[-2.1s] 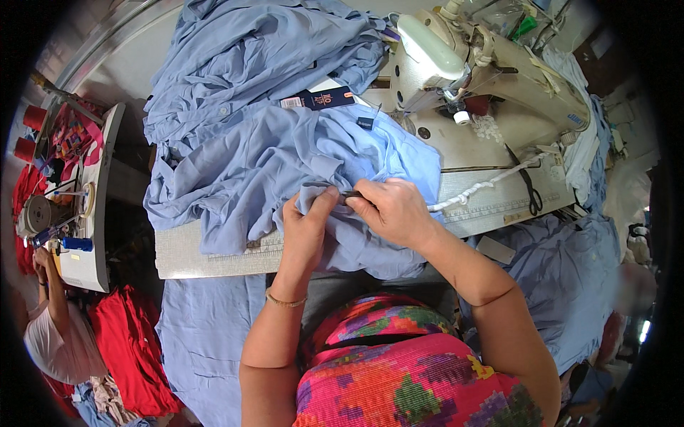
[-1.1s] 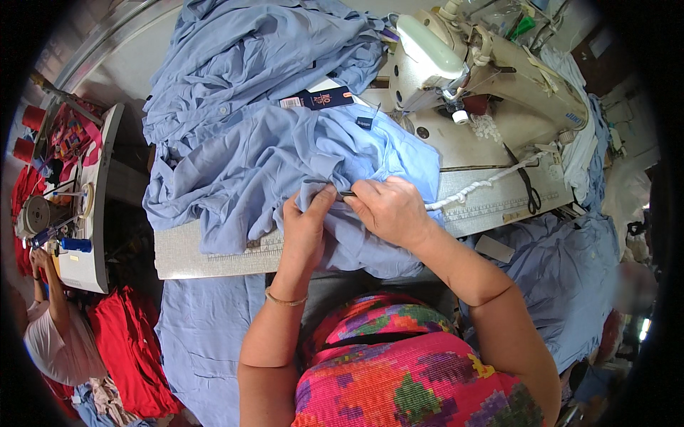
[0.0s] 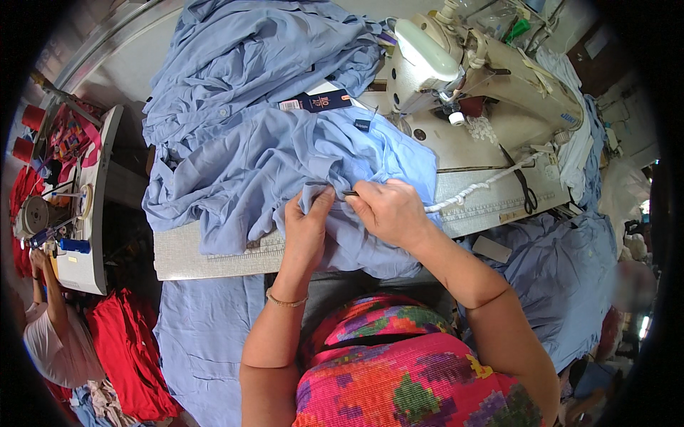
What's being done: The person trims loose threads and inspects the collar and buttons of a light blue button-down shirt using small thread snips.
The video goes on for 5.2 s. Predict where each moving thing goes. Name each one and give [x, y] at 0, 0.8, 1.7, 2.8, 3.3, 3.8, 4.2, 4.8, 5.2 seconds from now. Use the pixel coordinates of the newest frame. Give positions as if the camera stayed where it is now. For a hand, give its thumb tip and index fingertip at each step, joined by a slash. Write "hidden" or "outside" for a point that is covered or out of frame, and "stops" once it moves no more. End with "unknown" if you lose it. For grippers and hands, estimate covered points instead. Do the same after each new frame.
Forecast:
blue-handled thread snips: [356, 194] [357, 195] [452, 152] stops
left hand: [329, 189]/[334, 192] [331, 192]/[336, 195] [322, 192]/[331, 188] [343, 205]/[341, 208] [347, 205]/[346, 206] [345, 206]/[344, 203] [349, 210]/[350, 211] [350, 204]/[354, 201] [352, 202]/[356, 200]
right hand: [348, 201]/[364, 199] [349, 202]/[364, 199] [373, 206]/[369, 167] [353, 200]/[355, 183] [355, 202]/[357, 184] [355, 194]/[357, 186] [361, 193]/[355, 183] [399, 168]/[390, 147] [449, 154]/[443, 139]

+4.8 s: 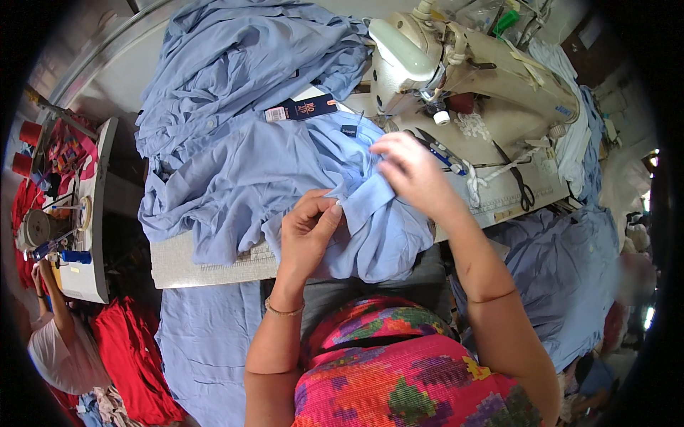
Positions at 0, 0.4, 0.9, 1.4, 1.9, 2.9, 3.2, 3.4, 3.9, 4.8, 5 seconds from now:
blue-handled thread snips: [441, 153] [439, 148] [376, 216] [362, 208] [356, 206] [352, 207] [358, 203] [379, 199] [446, 148] [455, 165] [455, 165]
small white button: [339, 203] [342, 202] [343, 202] [340, 200] hidden hidden [342, 202] [338, 201] [329, 192] hidden hidden
left hand: [338, 209]/[343, 206] [340, 207]/[344, 205] [340, 207]/[339, 204] [339, 207]/[337, 201] [338, 206]/[337, 203] [341, 209]/[339, 208] [341, 208]/[340, 210] [337, 205]/[338, 208] [325, 196]/[331, 191] [313, 217]/[311, 209] [315, 220]/[315, 213]
right hand: [388, 170]/[378, 149] [442, 153]/[435, 138] [378, 221]/[375, 207] [364, 217]/[364, 203] [359, 216]/[361, 204] [359, 218]/[356, 203] [359, 211]/[361, 200] [362, 204]/[365, 188] [441, 155]/[436, 137] [466, 133]/[466, 131] [466, 133]/[467, 126]

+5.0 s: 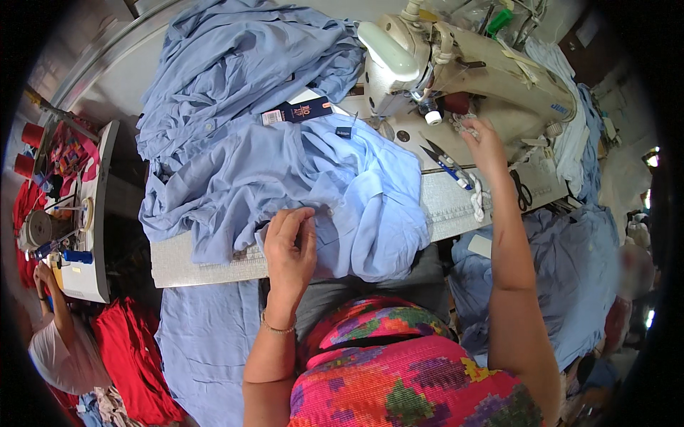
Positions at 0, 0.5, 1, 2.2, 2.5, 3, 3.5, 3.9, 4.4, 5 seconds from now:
left hand: [309, 221]/[309, 214] [318, 224]/[315, 214] [329, 233]/[337, 212] [333, 219]/[319, 197] [335, 223]/[310, 195] stops
right hand: [460, 133]/[460, 126] [348, 213]/[326, 183] [337, 258]/[310, 199] [349, 216]/[343, 199] [348, 217]/[339, 200] [352, 217]/[350, 196] [361, 210]/[359, 195] [351, 224]/[352, 216] [356, 214]/[356, 207] [357, 209]/[360, 201]

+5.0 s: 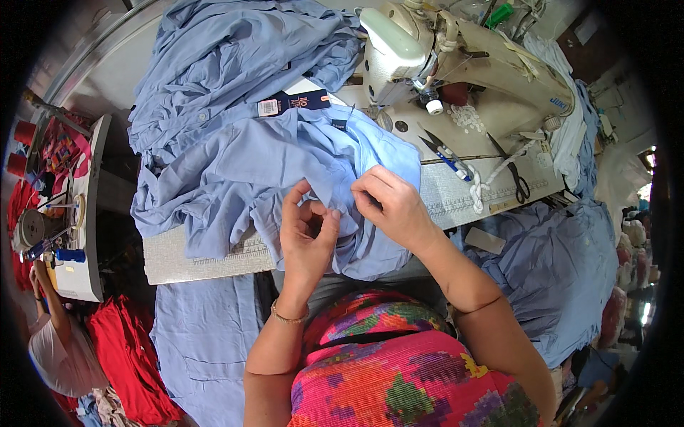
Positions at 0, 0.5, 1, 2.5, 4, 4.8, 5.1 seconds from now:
left hand: [335, 215]/[307, 182] [332, 215]/[304, 181] [334, 222]/[325, 194] [293, 239]/[284, 235] [280, 231]/[265, 225] [268, 223]/[271, 221] [277, 218]/[282, 216]
right hand: [357, 199]/[360, 192] [356, 191]/[357, 179] [356, 202]/[340, 192] [351, 217]/[335, 185] [320, 174]/[323, 181] [328, 242]/[305, 216] [313, 241]/[272, 199]

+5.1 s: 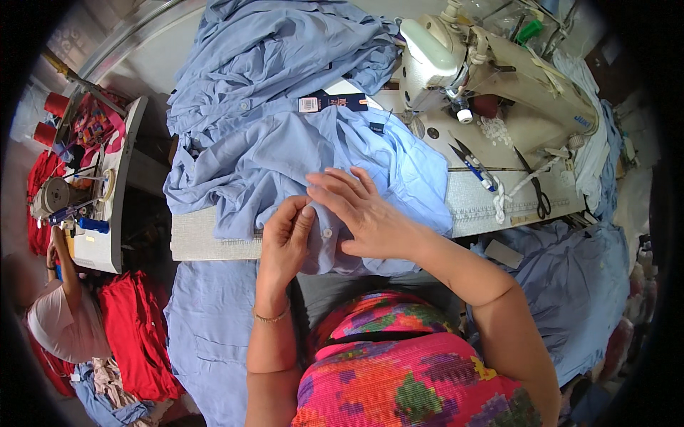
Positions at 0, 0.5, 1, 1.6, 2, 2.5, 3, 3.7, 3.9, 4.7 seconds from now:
blue-handled thread snips: [473, 164] [473, 164] [473, 164] [473, 164] [473, 164] [473, 164] [470, 164] [448, 177] [419, 197] [392, 202]
left hand: [310, 208]/[314, 206] [322, 211]/[316, 203] [346, 230]/[336, 204] [354, 233]/[335, 208] [379, 255]/[340, 200] [350, 223]/[331, 204] [339, 200]/[330, 187] [354, 205]/[339, 194] [347, 206]/[336, 197] [335, 200]/[329, 191]
right hand: [341, 234]/[309, 188] [351, 219]/[326, 169] [384, 188]/[383, 167] [373, 225]/[380, 211] [355, 243]/[357, 231] [301, 264]/[303, 240] [469, 172]/[466, 155] [447, 184]/[440, 169] [406, 208]/[403, 189] [384, 212]/[384, 193]

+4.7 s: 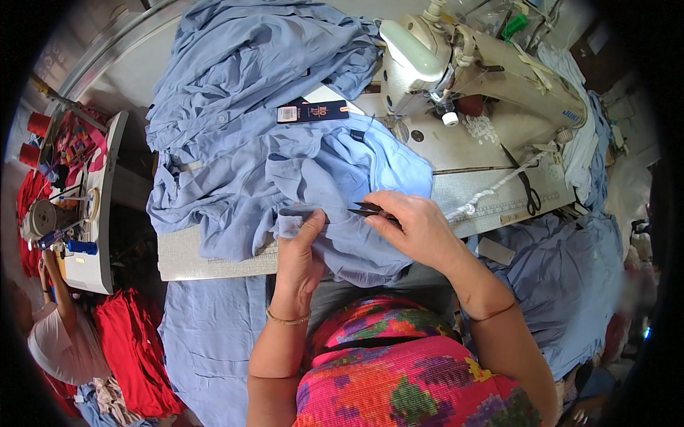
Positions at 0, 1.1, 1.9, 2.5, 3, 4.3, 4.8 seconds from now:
blue-handled thread snips: [378, 212] [368, 217] [376, 219] [374, 220] [373, 222] [371, 221] [364, 220]
left hand: [320, 212]/[313, 203] [336, 217]/[321, 199] [338, 217]/[327, 205] [339, 218]/[325, 204] [336, 220]/[321, 199] stops
right hand: [370, 222]/[369, 202] [371, 226]/[369, 209] [365, 227]/[364, 212] stops

